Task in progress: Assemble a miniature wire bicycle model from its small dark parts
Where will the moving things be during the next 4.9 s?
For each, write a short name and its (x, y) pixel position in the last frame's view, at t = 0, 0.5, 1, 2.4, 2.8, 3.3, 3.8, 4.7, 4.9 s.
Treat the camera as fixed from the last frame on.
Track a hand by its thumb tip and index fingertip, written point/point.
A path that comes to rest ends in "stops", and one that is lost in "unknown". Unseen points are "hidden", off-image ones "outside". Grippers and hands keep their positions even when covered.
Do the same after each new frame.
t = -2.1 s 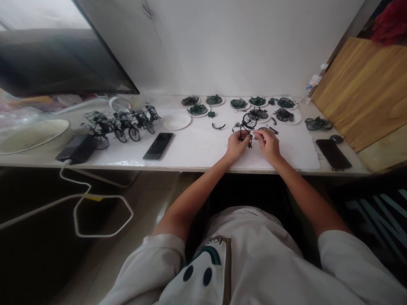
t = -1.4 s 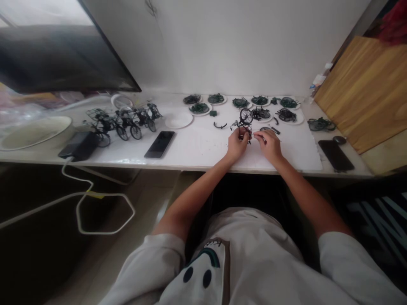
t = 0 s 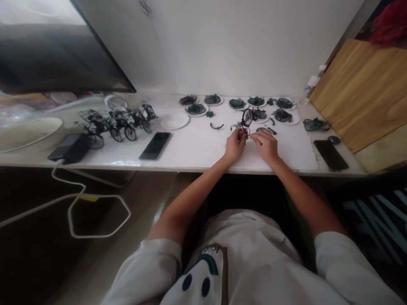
right hand: (252, 137)/(247, 137) (255, 136)/(247, 137) (256, 137)/(247, 138) (251, 137)/(249, 135) (250, 138)/(251, 138) (250, 137)/(254, 143) (251, 138)/(250, 139) (250, 137)/(253, 142) (253, 135)/(253, 141)

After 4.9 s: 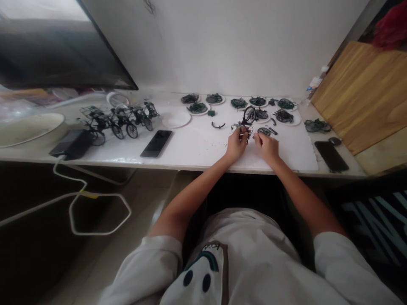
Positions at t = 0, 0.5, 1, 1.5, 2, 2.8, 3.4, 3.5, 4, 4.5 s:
miniature black bicycle frame with one wheel: (245, 124) (244, 126) (236, 125) (236, 125) (235, 125) (229, 116) (229, 119) (230, 119) (241, 123) (248, 126)
small thin screwdriver: hidden hidden hidden hidden hidden (273, 140) (272, 137) (271, 137) (262, 134) (258, 136)
left hand: (247, 133)/(248, 131) (246, 134)/(247, 133) (241, 129)/(242, 127) (242, 128)/(241, 126) (243, 128)/(241, 128) (235, 123)/(234, 120) (234, 125)/(233, 123) (234, 126)/(234, 123) (246, 132)/(247, 127) (251, 138)/(250, 136)
right hand: (255, 135)/(254, 141) (256, 134)/(253, 138) (261, 132)/(257, 134) (262, 132)/(257, 132) (273, 124)/(266, 125) (264, 146)/(267, 144) (269, 138)/(266, 136) (268, 139)/(266, 137) (256, 134)/(257, 133) (254, 137)/(253, 135)

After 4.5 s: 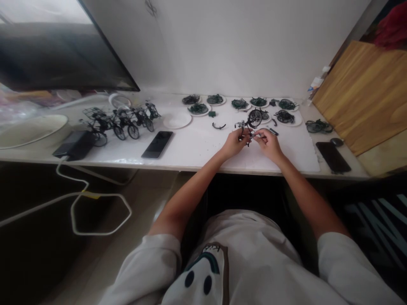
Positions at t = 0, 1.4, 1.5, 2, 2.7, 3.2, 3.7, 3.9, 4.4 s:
miniature black bicycle frame with one wheel: (248, 127) (223, 122) (223, 122) (224, 122) (226, 119) (229, 118) (237, 123) (242, 127) (244, 128)
left hand: (252, 138)/(251, 137) (231, 123)/(228, 123) (231, 123)/(228, 123) (231, 124)/(228, 123) (236, 124)/(233, 125) (238, 125)/(235, 126) (242, 130)/(242, 129) (247, 137)/(246, 136) (249, 140)/(248, 140)

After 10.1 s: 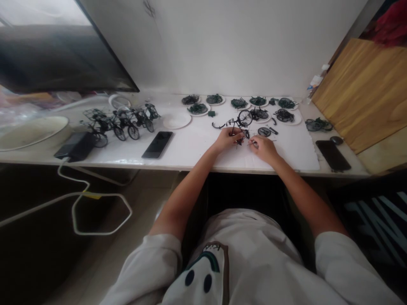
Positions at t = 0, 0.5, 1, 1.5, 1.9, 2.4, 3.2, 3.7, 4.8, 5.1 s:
miniature black bicycle frame with one wheel: (238, 126) (238, 126) (241, 128) (241, 128) (225, 118) (221, 118) (216, 119) (220, 119) (230, 120) (233, 121)
small thin screwdriver: (254, 143) (254, 143) (255, 143) (255, 143) (259, 138) (259, 139) (256, 139) (254, 138) (261, 135) hidden
left hand: (246, 134)/(243, 137) (246, 134)/(242, 137) (247, 136)/(244, 138) (248, 136)/(246, 138) (234, 121)/(233, 123) (230, 121)/(229, 122) (225, 119)/(224, 121) (230, 120)/(228, 122) (241, 125)/(238, 126) (245, 127)/(242, 127)
right hand: (251, 144)/(249, 144) (251, 143)/(249, 144) (250, 141)/(247, 132) (250, 141)/(245, 133) (258, 138)/(255, 132) (257, 139)/(253, 137) (280, 129)/(280, 129) (250, 141)/(248, 134) (253, 133)/(253, 137) (249, 134)/(252, 142)

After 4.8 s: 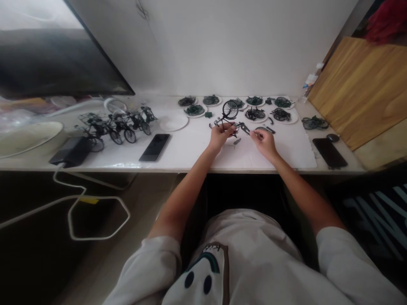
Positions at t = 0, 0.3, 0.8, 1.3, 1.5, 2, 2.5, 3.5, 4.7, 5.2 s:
miniature black bicycle frame with one wheel: (226, 120) (230, 122) (232, 124) (232, 124) (233, 124) (224, 121) (219, 122) (223, 121) (216, 120) (216, 121)
small thin screwdriver: (258, 135) hidden hidden hidden hidden (257, 136) (255, 137) (254, 137) (243, 130) (241, 131)
small black oval chain guard: (245, 129) (242, 130) (242, 132) (242, 131) (242, 131) (232, 126) (228, 124) (232, 124) (225, 122) (225, 122)
left hand: (238, 125)/(235, 125) (241, 126)/(239, 127) (245, 132)/(241, 131) (244, 136)/(242, 128) (244, 136)/(242, 128) (237, 130)/(233, 125) (233, 127)/(228, 124) (237, 128)/(232, 123) (231, 125)/(225, 120) (230, 125)/(225, 121)
right hand: (250, 132)/(251, 137) (246, 133)/(250, 141) (244, 137)/(249, 144) (243, 138)/(244, 141) (243, 139)/(244, 141) (250, 133)/(248, 136) (248, 134)/(247, 136) (247, 136)/(246, 137) (238, 132)/(239, 133) (236, 134)/(237, 134)

